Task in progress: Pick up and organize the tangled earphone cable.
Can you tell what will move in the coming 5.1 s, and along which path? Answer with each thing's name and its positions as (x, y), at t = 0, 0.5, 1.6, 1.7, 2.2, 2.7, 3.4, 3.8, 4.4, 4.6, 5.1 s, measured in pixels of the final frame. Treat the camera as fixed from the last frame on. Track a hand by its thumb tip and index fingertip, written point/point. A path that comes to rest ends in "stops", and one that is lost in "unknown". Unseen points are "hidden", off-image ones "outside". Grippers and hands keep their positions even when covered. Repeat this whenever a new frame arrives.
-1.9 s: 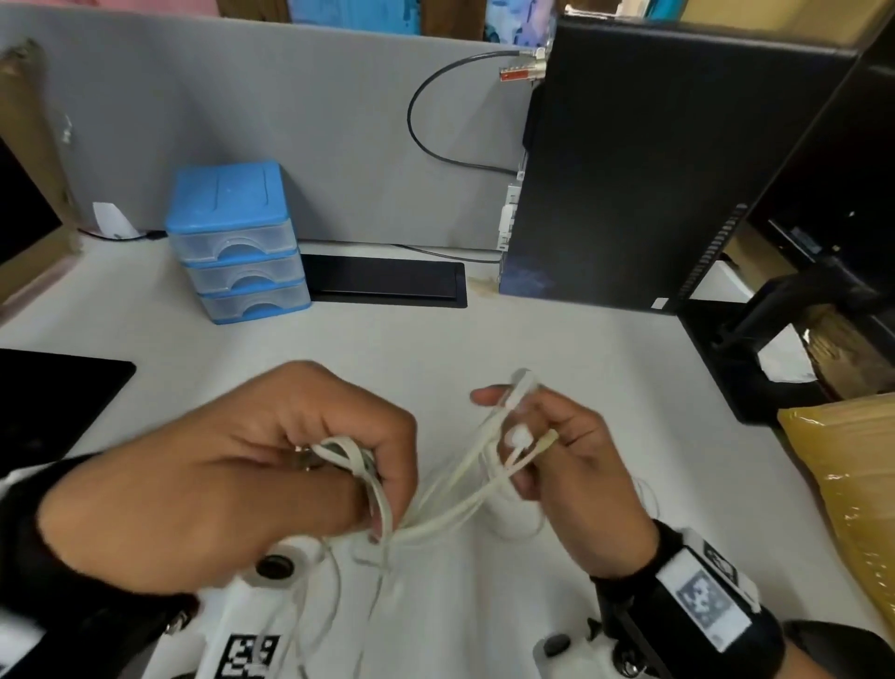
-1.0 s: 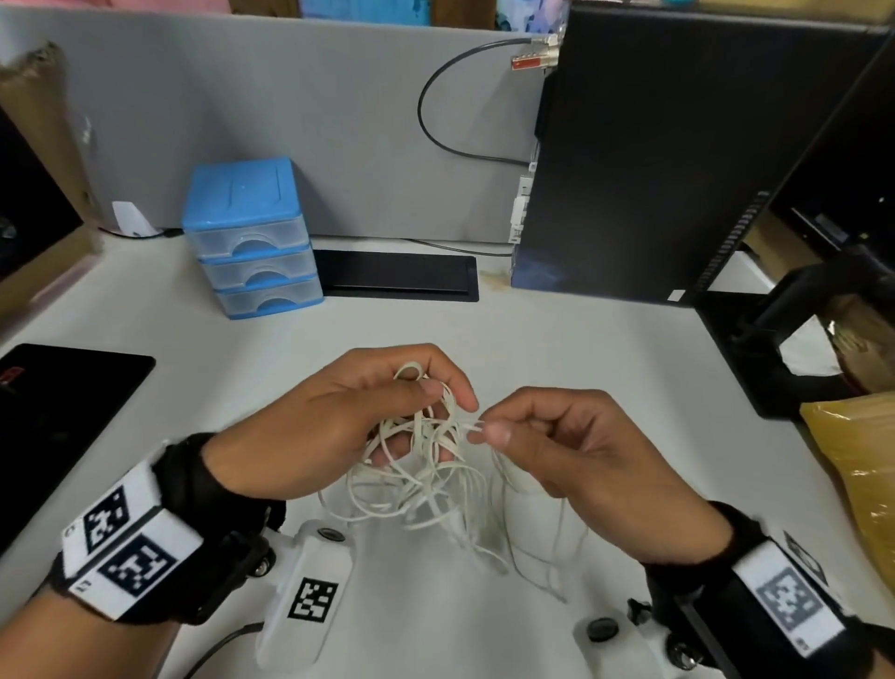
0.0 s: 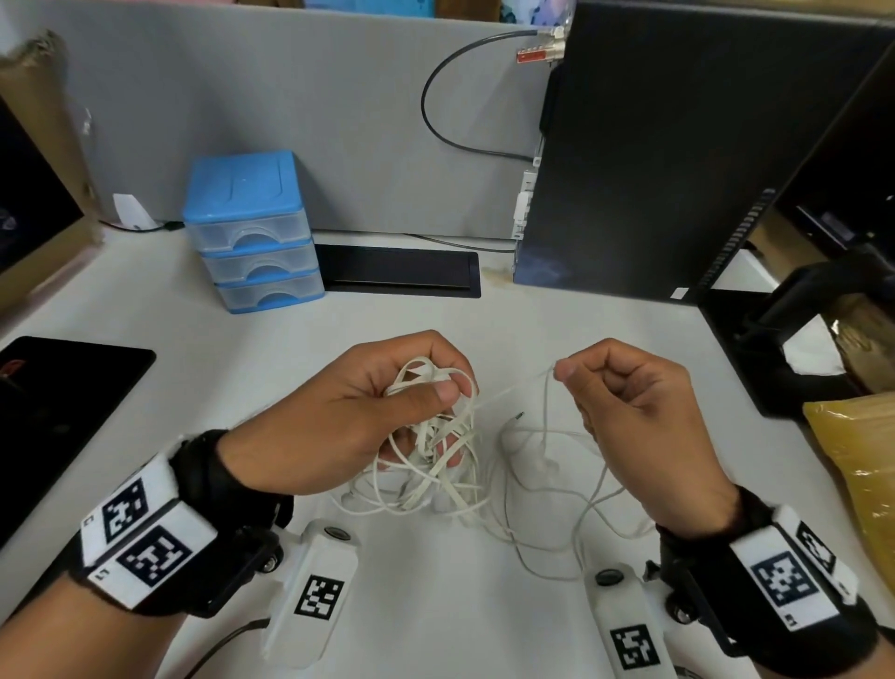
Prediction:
white earphone cable: (548, 483) (541, 504) (536, 521) (536, 520) (538, 514) (544, 501) (560, 495) (552, 515) (548, 534) (545, 529) (554, 486)
off-white flat earphone cable: (424, 448) (415, 437) (429, 446) (428, 446) (434, 460) (440, 471) (441, 464) (433, 463) (434, 478) (443, 475) (397, 370)
left hand: (460, 387)/(472, 400) (455, 381)/(460, 398) (460, 392)/(473, 409) (457, 393)/(475, 410) (461, 411)/(477, 428) (480, 436)/(486, 428) (472, 434)/(475, 445) (471, 432)/(459, 431) (483, 452)/(474, 450) (482, 451)/(483, 440) (392, 361)/(392, 325)
right hand: (566, 362)/(564, 388) (519, 427)/(504, 384) (490, 462)/(493, 468) (497, 463)/(498, 460) (503, 448)/(480, 458) (523, 419)/(513, 424) (585, 360)/(577, 371) (508, 423)/(518, 444) (478, 438)/(467, 428) (490, 430)/(493, 445) (607, 362)/(616, 376)

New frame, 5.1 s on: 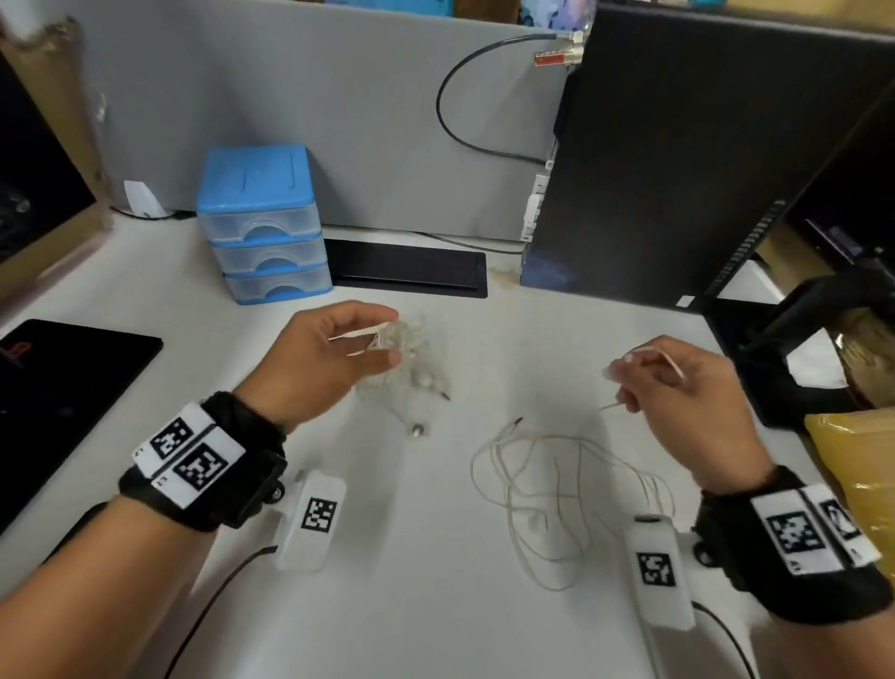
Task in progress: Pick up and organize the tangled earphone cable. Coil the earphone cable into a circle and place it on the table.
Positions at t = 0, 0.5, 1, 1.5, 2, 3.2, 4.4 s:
white earphone cable: (557, 487) (568, 486) (535, 496) (527, 489) (521, 450) (565, 418) (503, 340)
off-white flat earphone cable: (403, 367) (377, 344) stops
left hand: (401, 357)/(402, 322) (535, 402)/(516, 407) (511, 412)/(500, 410) (520, 424)/(497, 418) (507, 367)/(493, 371) (480, 332)/(495, 332) (497, 304)/(546, 292)
right hand: (613, 367)/(622, 380) (642, 319)/(637, 328) (531, 405)/(539, 400) (526, 413)/(530, 403) (510, 369)/(501, 391) (457, 438)/(478, 472) (480, 400)/(476, 440)

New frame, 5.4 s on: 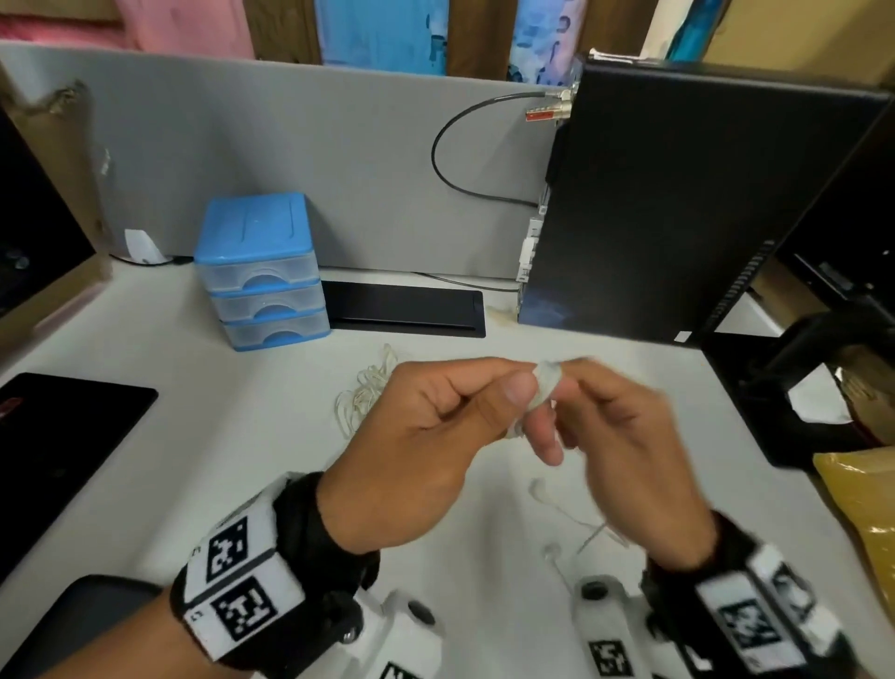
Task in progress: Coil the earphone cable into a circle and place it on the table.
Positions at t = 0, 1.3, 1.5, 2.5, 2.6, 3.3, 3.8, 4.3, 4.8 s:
white earphone cable: (537, 395) (481, 374) (503, 395) (473, 443) (478, 441) (512, 416) (506, 442) (520, 465) (506, 410)
left hand: (519, 379)/(560, 421) (470, 339)/(512, 343) (502, 362)/(534, 350) (456, 364)/(468, 412) (460, 366)/(475, 413) (499, 424)/(520, 406) (504, 439)/(528, 426) (512, 461)/(530, 449) (496, 439)/(511, 431)
right hand: (552, 378)/(533, 407) (491, 425)/(470, 420) (494, 432)/(514, 434) (477, 442)/(462, 452) (481, 441)/(469, 454) (529, 428)/(521, 441) (528, 475)/(512, 483) (528, 458)/(524, 473) (524, 407)/(510, 418)

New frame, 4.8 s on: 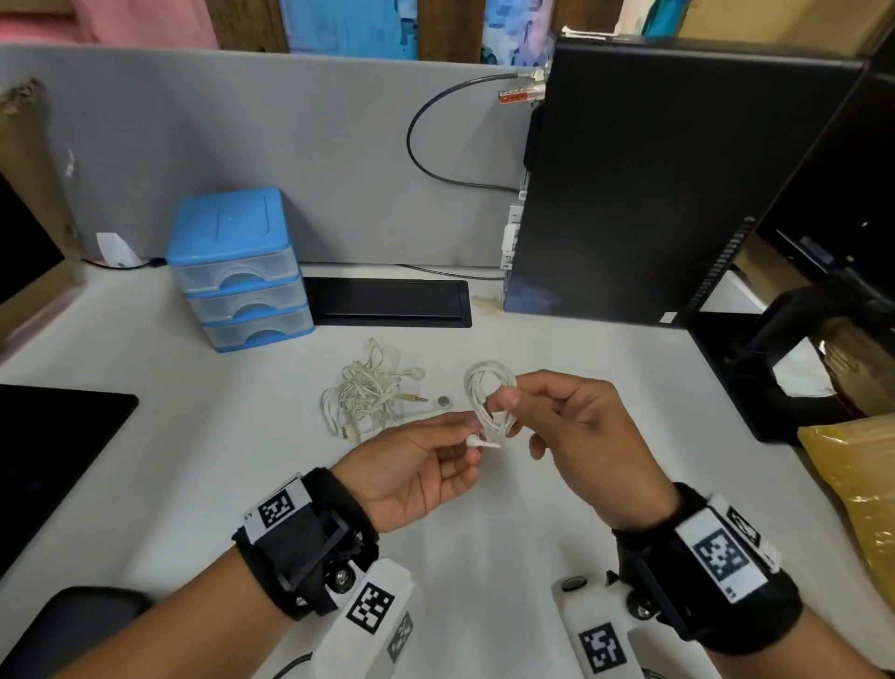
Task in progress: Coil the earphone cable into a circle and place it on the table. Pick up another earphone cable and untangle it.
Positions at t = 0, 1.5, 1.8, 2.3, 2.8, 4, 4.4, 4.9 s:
white earphone cable: (489, 399) (479, 423) (480, 421) (476, 422) (495, 397) (522, 424) stops
off-white flat earphone cable: (368, 392) (368, 392) (368, 392) (368, 392) (368, 392) (368, 392) (350, 397) (197, 357)
left hand: (482, 429)/(497, 420) (475, 424)/(488, 408) (495, 432)/(500, 414) (498, 457)/(504, 427) (478, 422)/(492, 402) (380, 349)/(370, 332) (369, 369)/(365, 369) (320, 324)/(335, 307)
right hand: (507, 395)/(493, 407) (494, 419)/(488, 437) (494, 413)/(490, 435) (489, 421)/(483, 431) (511, 392)/(500, 405) (526, 363)/(525, 372) (464, 358)/(455, 367) (381, 361)/(355, 337)

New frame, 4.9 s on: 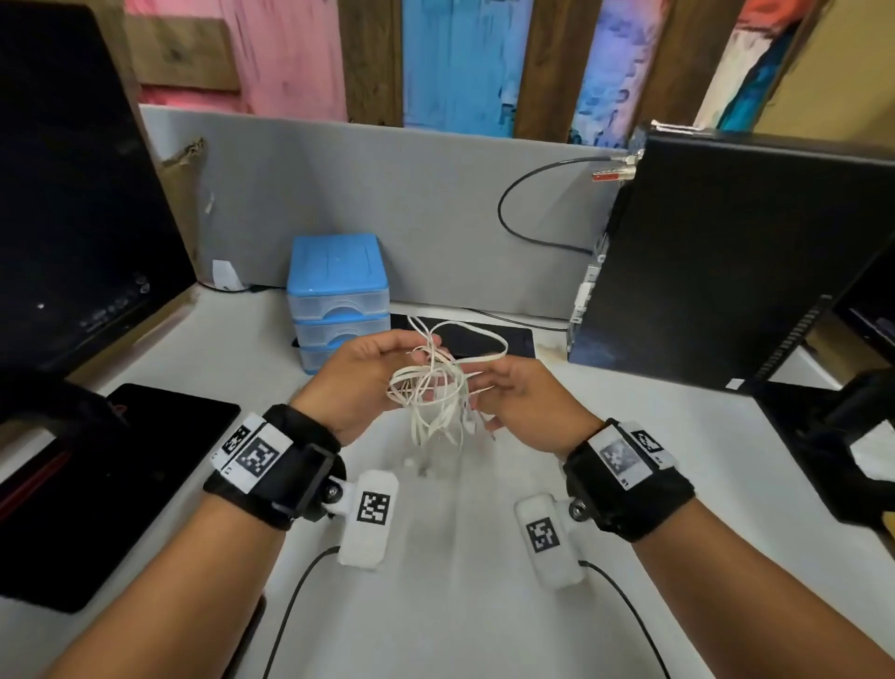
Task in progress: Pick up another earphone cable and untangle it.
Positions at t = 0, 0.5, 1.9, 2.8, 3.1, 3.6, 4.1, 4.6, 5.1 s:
off-white flat earphone cable: (436, 385) (411, 379) (441, 393) (440, 401) (445, 409) (431, 378) (388, 359) (361, 329) (315, 376)
left hand: (427, 359)/(441, 346) (421, 331)/(443, 317) (429, 303)/(475, 338) (462, 359)/(465, 352) (455, 339)/(464, 353) (393, 350)/(409, 358) (350, 333)/(370, 341) (342, 286)/(363, 293) (341, 309)/(325, 312)
right hand: (471, 399)/(452, 374) (484, 400)/(468, 392) (496, 375)/(506, 381) (471, 432)/(469, 394) (484, 395)/(486, 399) (682, 260)/(683, 277) (633, 301)/(628, 315) (507, 431)/(520, 447) (476, 447)/(482, 431)

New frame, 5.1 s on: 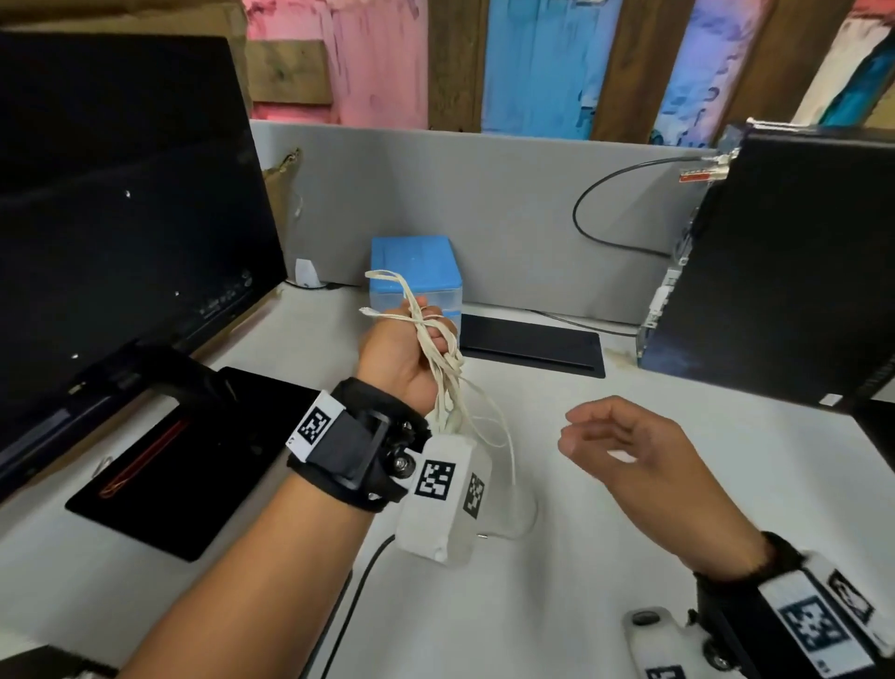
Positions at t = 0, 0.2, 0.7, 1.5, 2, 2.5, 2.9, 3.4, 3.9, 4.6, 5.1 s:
off-white flat earphone cable: (441, 357) (451, 363) (490, 345) (525, 346) (556, 355) (584, 385) (603, 382) (579, 392) (573, 396) (570, 392) (556, 427)
left hand: (429, 304)/(418, 306) (436, 315)/(427, 307) (449, 291)/(475, 300) (495, 302)/(513, 299) (557, 362)/(555, 294) (605, 411)/(605, 326) (555, 387)/(598, 330) (575, 358)/(578, 342) (563, 360)/(568, 351) (550, 390)/(566, 377) (567, 372)/(572, 369)
right hand: (560, 441)/(565, 426) (526, 429)/(527, 436) (536, 416)/(518, 412) (564, 366)/(562, 376) (579, 374)/(576, 362) (585, 395)/(608, 353) (613, 371)/(612, 333) (598, 394)/(617, 357) (701, 323)/(694, 325) (757, 178)/(748, 181) (553, 354)/(568, 359)

